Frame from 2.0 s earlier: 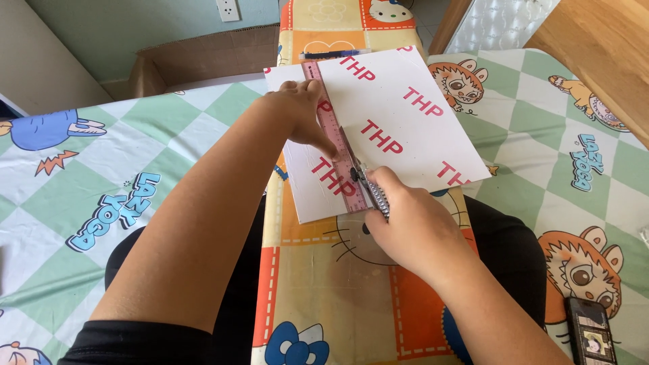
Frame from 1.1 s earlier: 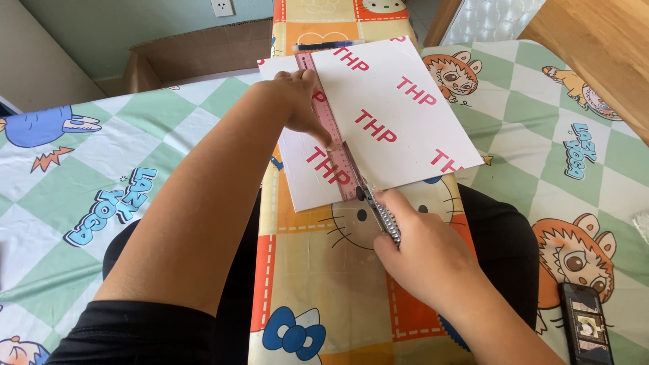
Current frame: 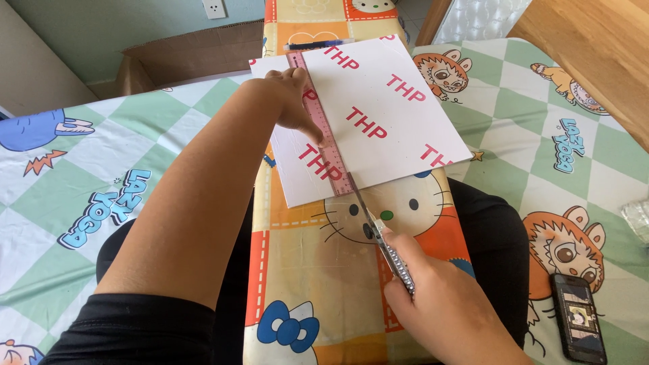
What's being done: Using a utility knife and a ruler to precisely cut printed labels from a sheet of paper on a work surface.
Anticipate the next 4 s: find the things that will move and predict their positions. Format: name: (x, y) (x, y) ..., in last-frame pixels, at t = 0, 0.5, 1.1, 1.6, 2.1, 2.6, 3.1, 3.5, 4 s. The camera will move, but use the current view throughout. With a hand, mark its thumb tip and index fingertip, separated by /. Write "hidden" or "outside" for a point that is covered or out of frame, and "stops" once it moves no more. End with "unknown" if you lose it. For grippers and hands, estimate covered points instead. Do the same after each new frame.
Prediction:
silver utility knife: (390, 252) (399, 267) (404, 274) (403, 193) (326, 82) (315, 78) (316, 84) (319, 94) (326, 111)
right hand: (400, 284)/(387, 237) (409, 301)/(397, 250) (419, 309)/(401, 254) (426, 235)/(406, 183) (334, 105)/(329, 77) (321, 93)/(319, 71) (325, 100)/(322, 78) (328, 110)/(326, 85) (336, 128)/(333, 101)

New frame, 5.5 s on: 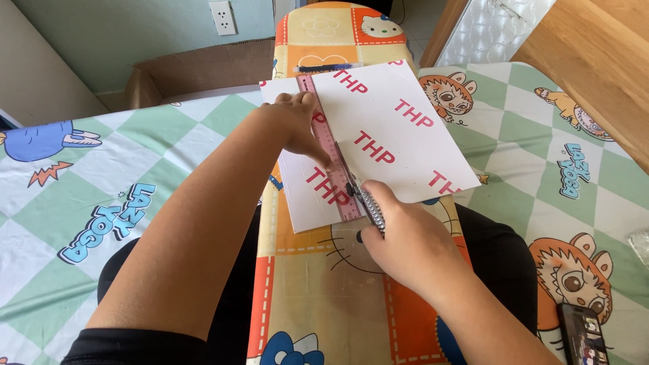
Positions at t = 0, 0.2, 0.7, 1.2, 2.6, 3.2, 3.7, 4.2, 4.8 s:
silver utility knife: (366, 202) (370, 210) (378, 231) (386, 253) (412, 302) (418, 303) (424, 181) (337, 105) (328, 99)
right hand: (377, 232)/(369, 193) (383, 238)/(374, 197) (390, 261)/(380, 217) (396, 284)/(385, 235) (422, 337)/(403, 270) (430, 338)/(409, 270) (434, 208)/(423, 156) (344, 121)/(337, 96) (333, 112)/(327, 92)

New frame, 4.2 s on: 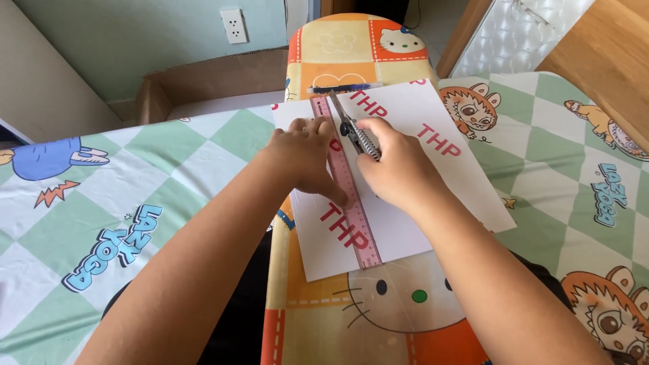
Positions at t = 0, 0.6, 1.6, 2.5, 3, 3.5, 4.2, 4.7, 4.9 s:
silver utility knife: (361, 140) (352, 135) (373, 171) (399, 221) (417, 254) (435, 286) (465, 340) (474, 348) (475, 348)
right hand: (370, 160)/(361, 129) (359, 153)/(351, 126) (378, 183)/(369, 161) (413, 240)/(398, 203) (439, 277)/(407, 229) (463, 317)/(419, 255) (504, 361)/outside outside outside/(446, 327)

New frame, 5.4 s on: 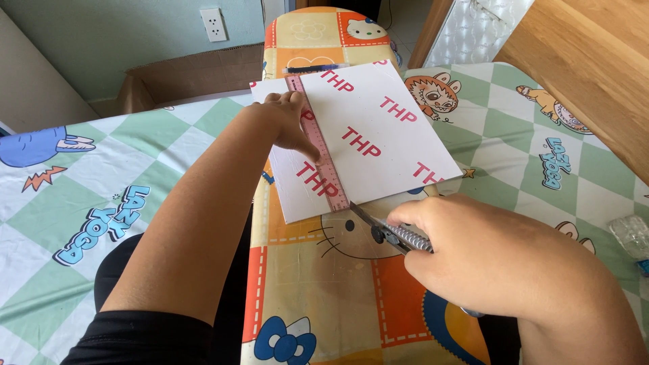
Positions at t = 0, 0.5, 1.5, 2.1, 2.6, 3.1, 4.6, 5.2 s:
silver utility knife: (411, 241) (425, 180) (352, 112) (324, 115) (344, 128) (342, 133) (358, 130) (353, 125)
left hand: (322, 163)/(301, 107) (321, 163)/(301, 103) (326, 147)/(301, 102) (328, 103)/(340, 95) (346, 134)/(348, 114) (343, 146)/(359, 120) (355, 132)/(360, 104) (353, 126)/(357, 96)
right hand: (425, 250)/(393, 218) (441, 193)/(403, 154) (357, 118)/(358, 91) (338, 135)/(334, 112) (353, 117)/(364, 152) (350, 121)/(349, 135) (375, 101)/(376, 115) (366, 112)/(369, 102)

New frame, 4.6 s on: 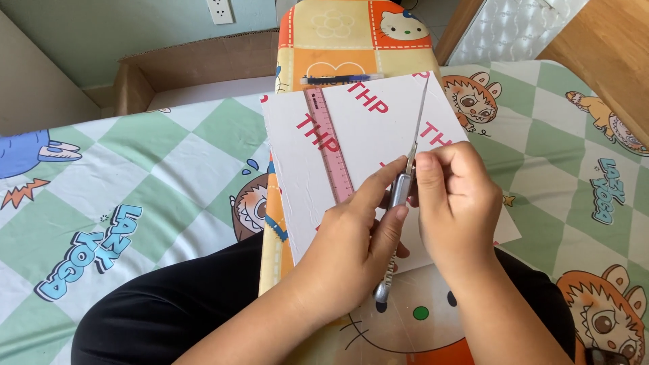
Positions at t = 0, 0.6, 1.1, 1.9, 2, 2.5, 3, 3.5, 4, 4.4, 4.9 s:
silver utility knife: (401, 197) (397, 194) (389, 188) (387, 186) (382, 185) (380, 183) (383, 186) (378, 185) (368, 181) (366, 182) (362, 181)
left hand: (401, 210)/(406, 162) (399, 206)/(404, 154) (395, 203)/(396, 156) (388, 200)/(393, 153) (384, 197)/(386, 152) (382, 195)/(390, 151) (385, 198)/(390, 153) (378, 194)/(380, 150) (369, 185)/(372, 145) (364, 181)/(367, 140) (351, 186)/(365, 153)
right hand: (427, 159)/(425, 172) (417, 179)/(417, 156) (412, 174)/(412, 153) (404, 167)/(407, 152) (402, 171)/(399, 163) (403, 167)/(402, 154) (400, 168)/(402, 154) (396, 176)/(394, 162) (385, 180)/(380, 174) (384, 184)/(375, 179) (372, 190)/(366, 188)

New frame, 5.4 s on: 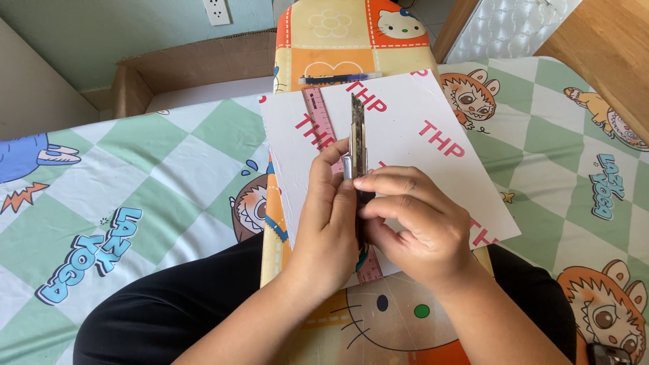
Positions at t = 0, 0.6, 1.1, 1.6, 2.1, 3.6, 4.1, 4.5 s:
silver utility knife: (356, 180) (360, 180) (374, 184) (376, 181) (376, 181) (377, 180) (374, 178) (386, 182)
left hand: (348, 182)/(357, 147) (355, 180)/(363, 141) (373, 191)/(373, 146) (375, 189)/(375, 140) (378, 191)/(376, 140) (378, 189)/(376, 138) (376, 187)/(374, 137) (390, 198)/(386, 140)
right hand: (368, 197)/(367, 212) (374, 193)/(376, 179) (411, 181)/(389, 194) (398, 197)/(389, 189) (399, 180)/(392, 200) (398, 197)/(381, 184) (388, 192)/(391, 192) (406, 187)/(395, 204)

